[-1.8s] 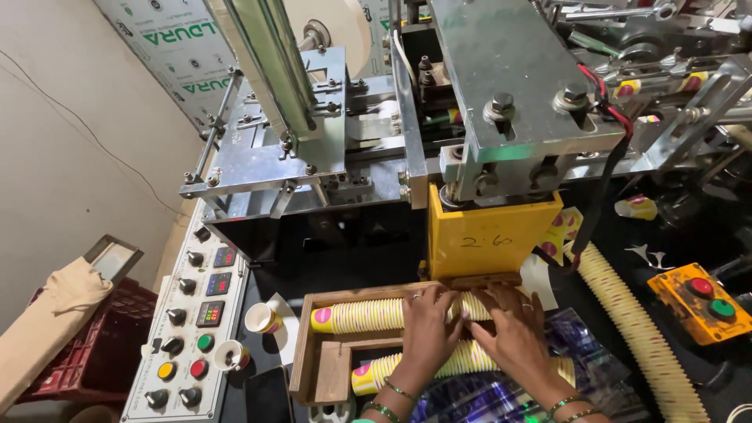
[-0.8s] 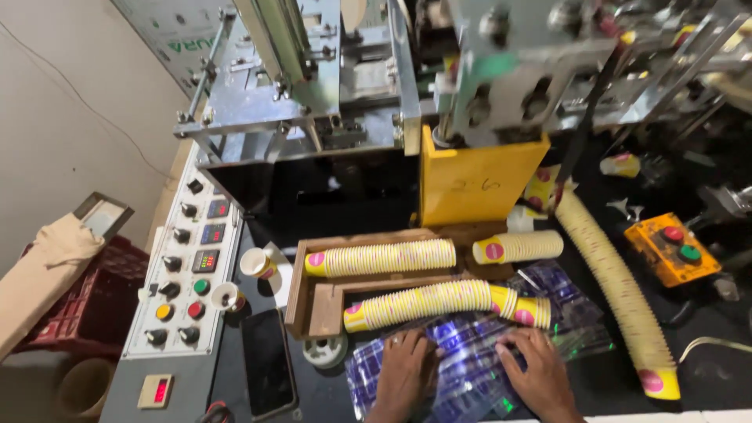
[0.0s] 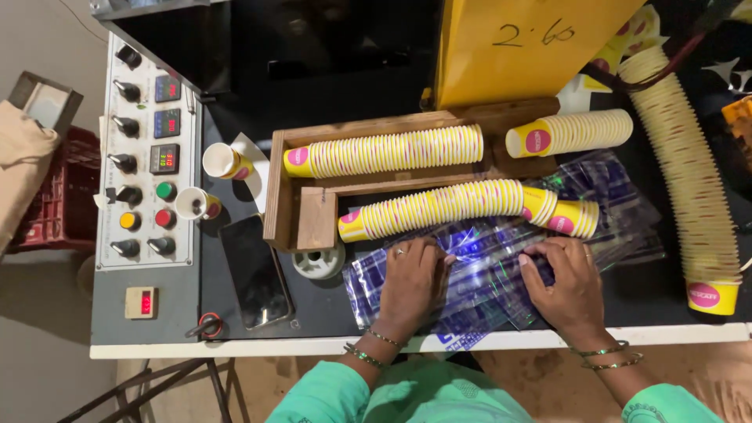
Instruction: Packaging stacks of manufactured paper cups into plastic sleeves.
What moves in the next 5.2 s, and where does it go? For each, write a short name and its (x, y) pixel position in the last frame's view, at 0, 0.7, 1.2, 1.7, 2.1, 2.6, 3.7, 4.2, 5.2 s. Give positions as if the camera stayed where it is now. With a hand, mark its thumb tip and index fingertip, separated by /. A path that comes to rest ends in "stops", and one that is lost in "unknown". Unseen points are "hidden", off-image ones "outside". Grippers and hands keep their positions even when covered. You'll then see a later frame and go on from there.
clear plastic sleeve with blue print: (488, 273) (502, 284) (520, 268) (505, 243) (440, 267) (439, 384) outside outside (529, 358)
left hand: (453, 261)/(440, 255) (463, 248)/(450, 243) (458, 279)/(467, 258) (392, 244)/(391, 240) (281, 231)/(284, 229) (403, 299)/(404, 307) (455, 372)/(434, 372) (506, 374)/(488, 360) (516, 291)/(500, 275)
right hand: (522, 262)/(533, 253) (527, 254)/(539, 242) (537, 242)/(563, 217) (590, 215)/(594, 207) (582, 224)/(583, 211) (471, 291)/(467, 252) (544, 318)/(510, 238) (555, 303)/(544, 287) (531, 260)/(536, 253)

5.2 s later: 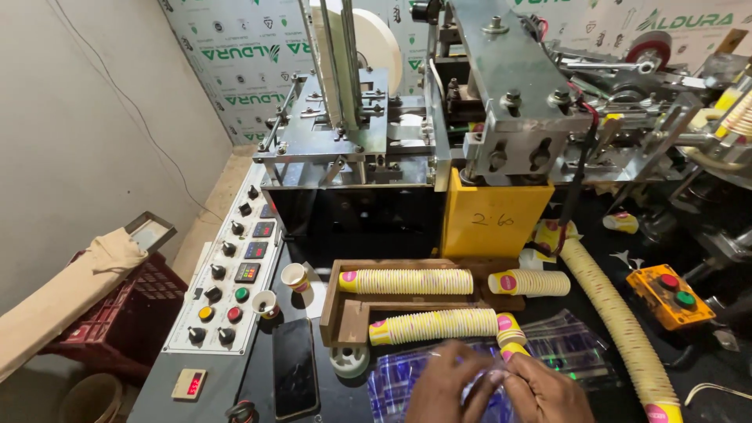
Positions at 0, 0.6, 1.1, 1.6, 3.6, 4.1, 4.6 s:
straight stack of yellow paper cups: (405, 282) (407, 290) (407, 289) (471, 305) hidden (600, 387) (544, 378)
clear plastic sleeve with blue print: (493, 388) (400, 351) (374, 339) (406, 349) hidden hidden (514, 346)
left hand: (491, 375)/(480, 366) (363, 315)/(367, 313) (358, 309)/(353, 300) (436, 297)/(453, 295) unknown
right hand: (507, 374)/(511, 371) (464, 306)/(477, 297) (457, 299)/(476, 294) (474, 327)/(482, 289) unknown

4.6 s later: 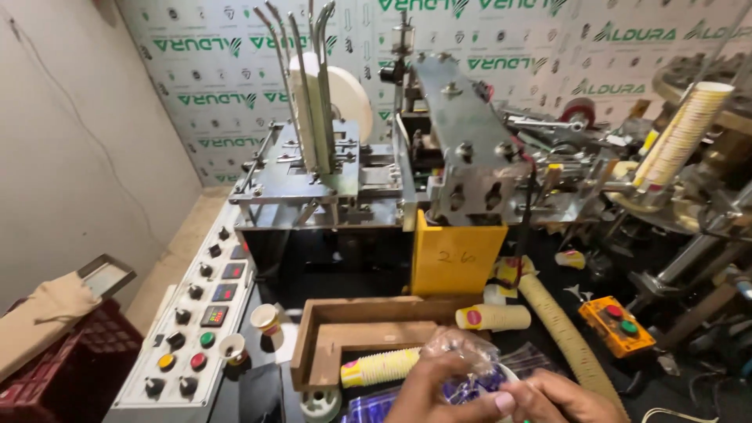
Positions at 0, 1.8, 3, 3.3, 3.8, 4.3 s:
curved stack of yellow paper cups: (385, 367) (414, 352) (411, 359) (414, 366) (448, 333) (437, 312)
left hand: (501, 399)/(492, 377) (394, 397)/(391, 354) (370, 389)/(376, 345) (371, 385)/(382, 346) (404, 335)/(419, 307) (389, 322)/(405, 309)
right hand: (526, 386)/(521, 394) (585, 415)/(605, 383) (469, 378)/(489, 341) (477, 378)/(466, 343) (505, 356)/(492, 320) (474, 329)/(456, 299)

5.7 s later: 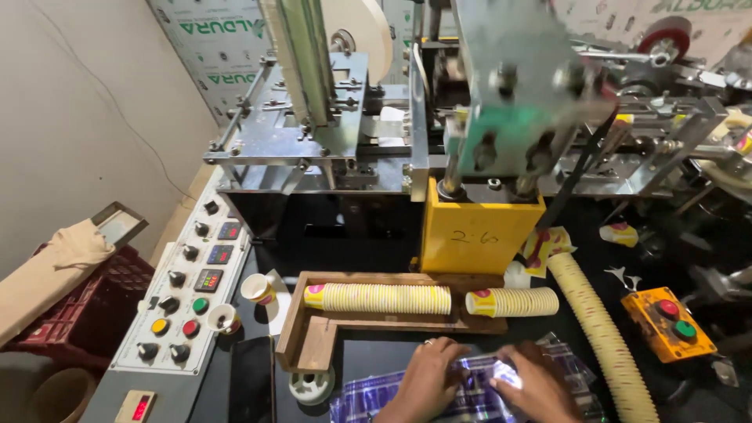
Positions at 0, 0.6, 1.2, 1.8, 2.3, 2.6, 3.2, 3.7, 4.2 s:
clear plastic sleeve with blue print: (482, 376) (483, 412) outside outside outside outside outside outside outside
left hand: (462, 374)/(466, 352) (463, 390)/(451, 354) (491, 379)/(476, 388) (491, 382)/(467, 380) (509, 389)/(509, 394) (483, 411)/(472, 416) (389, 354)/(391, 353) (435, 383)/(426, 389) (455, 418)/outside
right hand: (496, 386)/(505, 353) (523, 367)/(515, 362) (571, 383)/(561, 377) (523, 386)/(519, 355) (488, 387)/(512, 339) (544, 363)/(544, 337) (617, 364)/(611, 355) (505, 411)/(507, 356) (479, 387)/(478, 376)

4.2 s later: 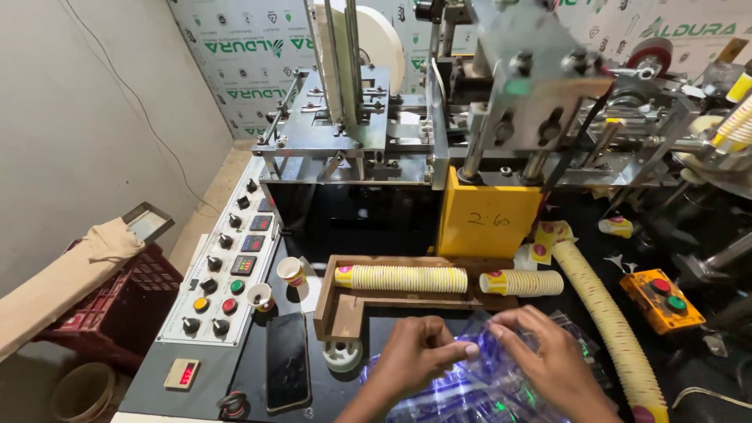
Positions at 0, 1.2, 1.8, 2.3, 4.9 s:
short stack of yellow paper cups: (401, 278) (401, 278) (407, 275) (440, 322) hidden
clear plastic sleeve with blue print: (484, 358) (438, 341) (364, 333) (396, 337) (577, 354)
left hand: (476, 352)/(454, 361) (426, 311)/(425, 315) (355, 285)/(356, 280) (406, 309)/(410, 310) (563, 364)/(562, 355)
right hand: (493, 331)/(492, 326) (432, 350)/(437, 354) (464, 284)/(476, 287) unknown

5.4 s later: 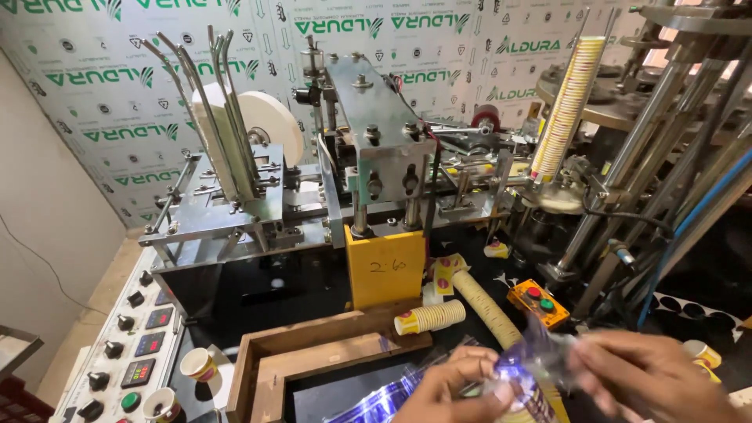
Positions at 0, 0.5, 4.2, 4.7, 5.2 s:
short stack of yellow paper cups: (526, 399) (463, 398) hidden hidden hidden
curved stack of yellow paper cups: (430, 317) (430, 317) (430, 317) (430, 317) (285, 353)
long stack of yellow paper cups: (493, 320) (493, 320) (489, 300) (395, 325) (391, 321)
clear plastic sleeve with blue print: (531, 370) (464, 372) hidden hidden hidden
left hand: (505, 395)/(508, 378) (470, 373)/(470, 363) (439, 363)/(426, 349) (340, 379)/(335, 369) (371, 337)/(367, 320)
right hand: (591, 348)/(579, 352) (492, 376)/(488, 376) (510, 271)/(542, 248) (431, 320)/(447, 314) (384, 343)/(387, 322)

